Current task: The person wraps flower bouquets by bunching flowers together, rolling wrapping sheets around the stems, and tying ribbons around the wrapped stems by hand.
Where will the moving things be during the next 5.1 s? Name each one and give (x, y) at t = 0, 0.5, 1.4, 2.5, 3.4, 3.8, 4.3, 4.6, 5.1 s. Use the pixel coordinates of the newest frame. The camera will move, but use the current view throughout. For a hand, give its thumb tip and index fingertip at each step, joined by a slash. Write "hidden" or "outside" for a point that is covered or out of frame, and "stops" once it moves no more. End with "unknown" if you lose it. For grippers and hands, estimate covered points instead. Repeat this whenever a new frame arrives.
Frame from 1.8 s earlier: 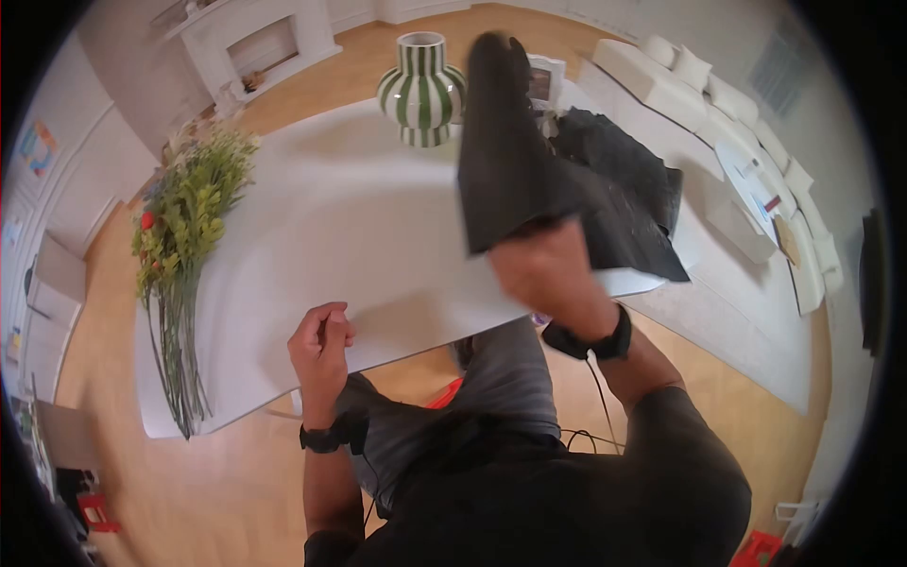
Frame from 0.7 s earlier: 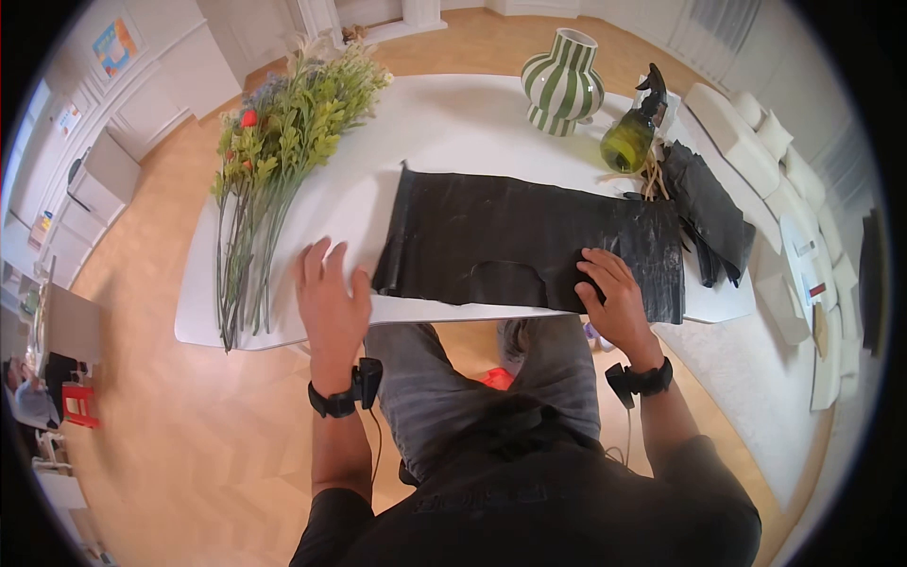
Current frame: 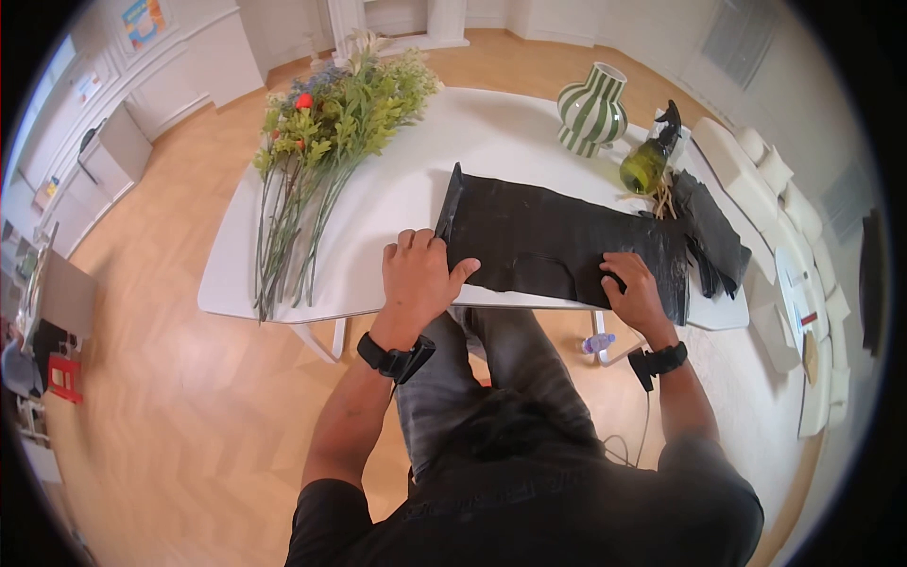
black wrapping sheet: (560, 244) (548, 254) (544, 269) (537, 259) (533, 262) (532, 258) (526, 260) (511, 254) (510, 254)
left hand: (470, 266)/(439, 251) (436, 245)/(429, 223) (457, 170)/(450, 172) (431, 166)/(431, 170) (428, 221)/(425, 230) (414, 220)/(409, 235) (392, 228)/(389, 239) (392, 225)/(381, 234) (393, 233)/(381, 238)
right hand: (611, 280)/(608, 267) (516, 174)/(505, 160) (487, 188)/(483, 183) (492, 189)/(486, 183) (493, 189)/(488, 184) (514, 203)/(506, 170) (620, 252)/(619, 225) (641, 250)/(636, 224) (648, 245)/(642, 222)

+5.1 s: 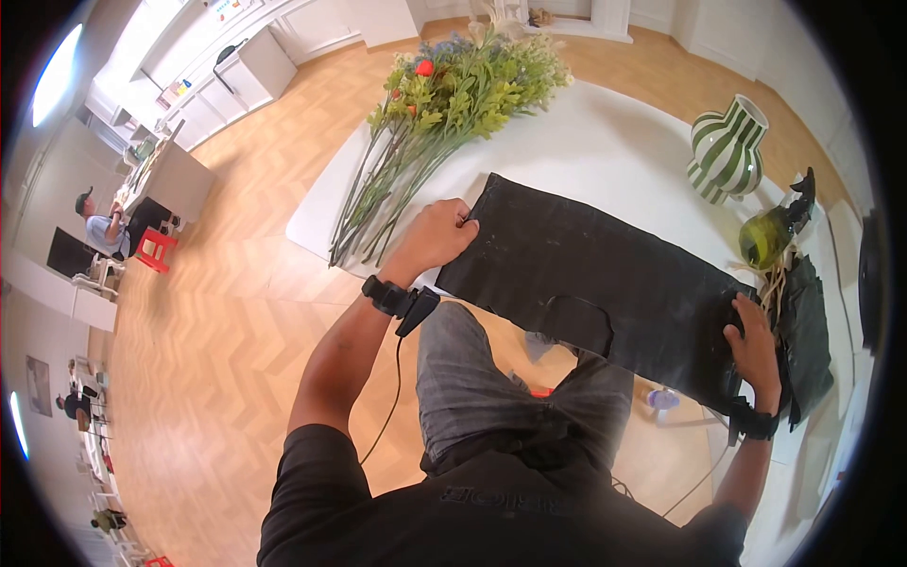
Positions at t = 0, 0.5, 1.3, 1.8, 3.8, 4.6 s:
black wrapping sheet: (595, 281) (613, 290) stops
bunch of mixed artificial flowers: (432, 120) (432, 120) (438, 111) (438, 70) (441, 91) (451, 113)
left hand: (473, 225)/(462, 225) (418, 194)/(417, 199) (437, 179)/(423, 174) (416, 116)/(414, 120) (397, 114)/(394, 108) (432, 168)/(417, 161)
right hand: (734, 332)/(739, 303) (705, 252)/(697, 239) (585, 191)/(571, 195) (585, 195)/(572, 197) (584, 196)/(571, 198) (583, 162)/(572, 166)

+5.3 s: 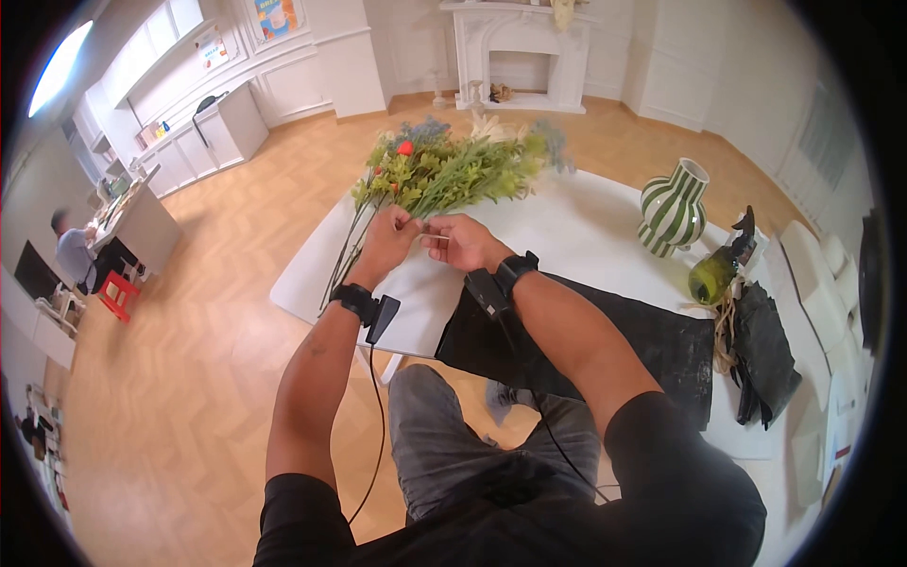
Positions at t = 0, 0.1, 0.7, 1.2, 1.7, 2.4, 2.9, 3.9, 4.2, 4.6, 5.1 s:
bunch of mixed artificial flowers: (422, 181) (424, 183) (430, 186) (425, 185) (429, 190) (424, 187) (399, 193) (414, 193) stops
cream lily stem with narrow leaves: (453, 184) (445, 184) (382, 140) (331, 123) (309, 140) (243, 172) (280, 196) (491, 188) (556, 214) (537, 217) (529, 226)
left hand: (418, 222)/(408, 227) (415, 220)/(408, 228) (363, 165)/(365, 172) (300, 150)/(300, 159) (270, 177)/(273, 188) (225, 220)/(235, 223) (265, 246)/(284, 250) (484, 250)/(481, 233) (492, 298)/(474, 268) (479, 296)/(468, 300) (476, 301)/(465, 310)
right hand: (430, 219)/(428, 227) (429, 214)/(427, 221) (434, 225)/(433, 232) (434, 224)/(429, 235) (453, 219)/(451, 228) (442, 198)/(444, 206) (406, 210)/(412, 225) (480, 202)/(483, 220) (553, 212)/(550, 228) (534, 224)/(533, 239) (530, 227)/(529, 240)

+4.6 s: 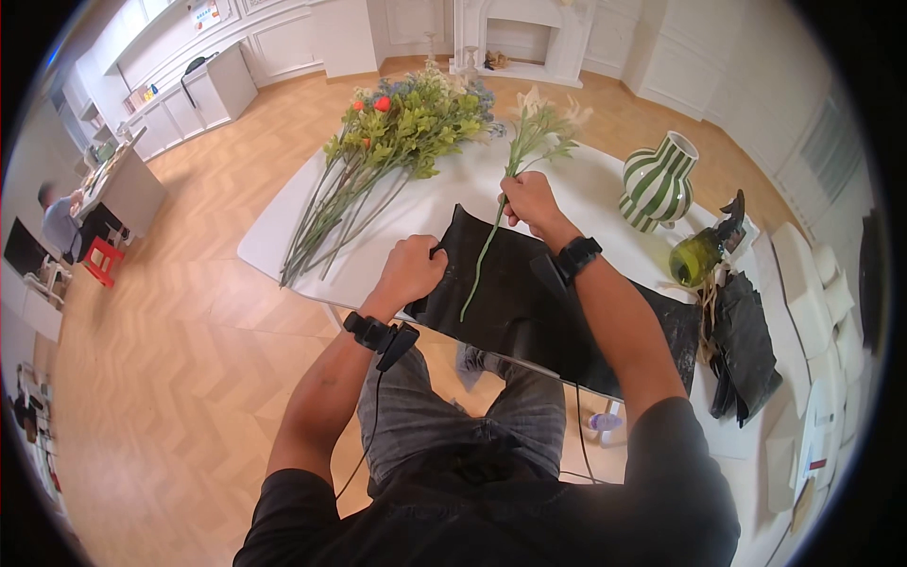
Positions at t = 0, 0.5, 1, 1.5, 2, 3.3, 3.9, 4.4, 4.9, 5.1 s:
cream lily stem with narrow leaves: (509, 177) (501, 186) (502, 188) (502, 189) stops
left hand: (440, 253)/(429, 258) (436, 259)/(425, 267) (446, 256)/(436, 256) (438, 271)/(423, 268) (449, 269)/(430, 269) (306, 198)/(308, 202) (317, 190)/(320, 192) (313, 187)/(325, 190) (303, 198)/(316, 202) (303, 220)/(312, 225)
right hand: (504, 183)/(503, 199) (501, 186)/(499, 200) (504, 187)/(508, 198) (502, 189)/(512, 189) (495, 188)/(510, 188) (534, 191)/(529, 198) (530, 190)/(526, 197) unknown

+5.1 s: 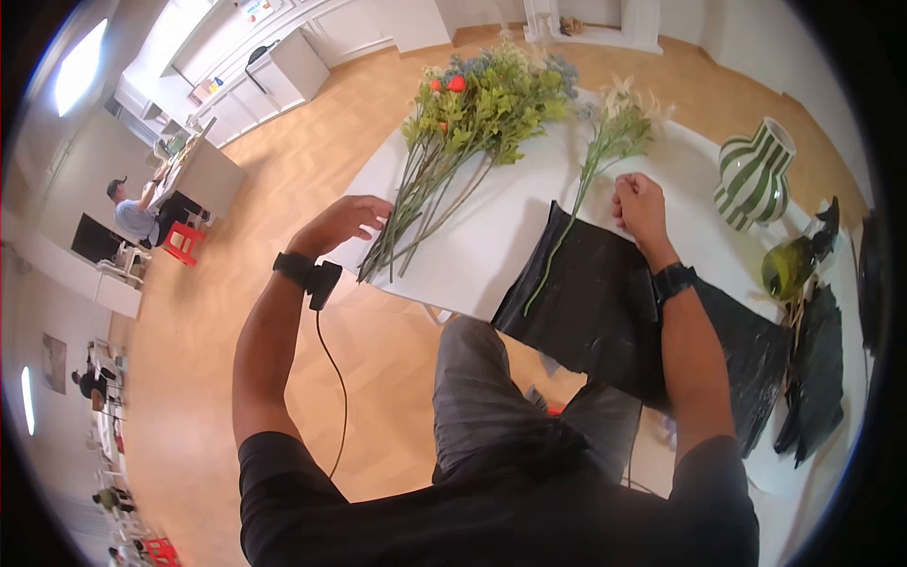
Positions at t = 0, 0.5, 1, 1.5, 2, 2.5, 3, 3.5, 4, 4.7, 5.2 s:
leafy stem with small white blossoms: hidden hidden (393, 124) (432, 105) (569, 171) (572, 170) (565, 175) (572, 184) stops
left hand: (378, 214)/(389, 217) (406, 167)/(408, 180) (393, 145)/(397, 144) (430, 116)/(442, 118) (574, 189)/(575, 194) (575, 185)/(566, 180) (562, 199)/(554, 196) (568, 207)/(560, 201) (566, 238)/(547, 226) (432, 187)/(417, 169) (444, 186)/(441, 185)
right hand: (620, 181)/(615, 185) (622, 184)/(616, 186) (622, 184)/(616, 187) (621, 184)/(615, 186) (623, 184)/(617, 188) (623, 183)/(617, 189) (623, 185)/(616, 187) (621, 184)/(616, 188) (621, 185)/(615, 188) (633, 173)/(627, 177) (649, 165)/(642, 165)

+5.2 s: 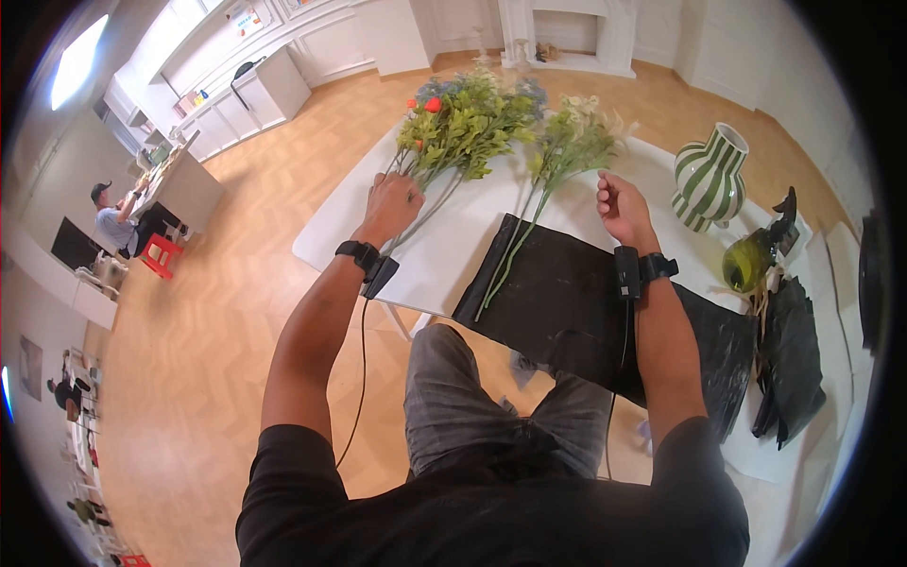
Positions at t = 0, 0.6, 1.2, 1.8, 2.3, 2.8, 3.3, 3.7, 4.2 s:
leafy stem with small white blossoms: hidden hidden hidden (421, 109) (417, 156) (411, 110) (530, 181) (531, 163) (543, 201)
left hand: (417, 197)/(414, 196) (416, 156)/(414, 160) (455, 195)/(446, 188) (427, 140)/(426, 137) (422, 177)/(420, 171) (413, 138)/(424, 125) (521, 195)/(528, 179) (526, 189)/(530, 171) (550, 222)/(535, 212)
right hand: (605, 174)/(599, 174) (587, 185)/(581, 189) stops

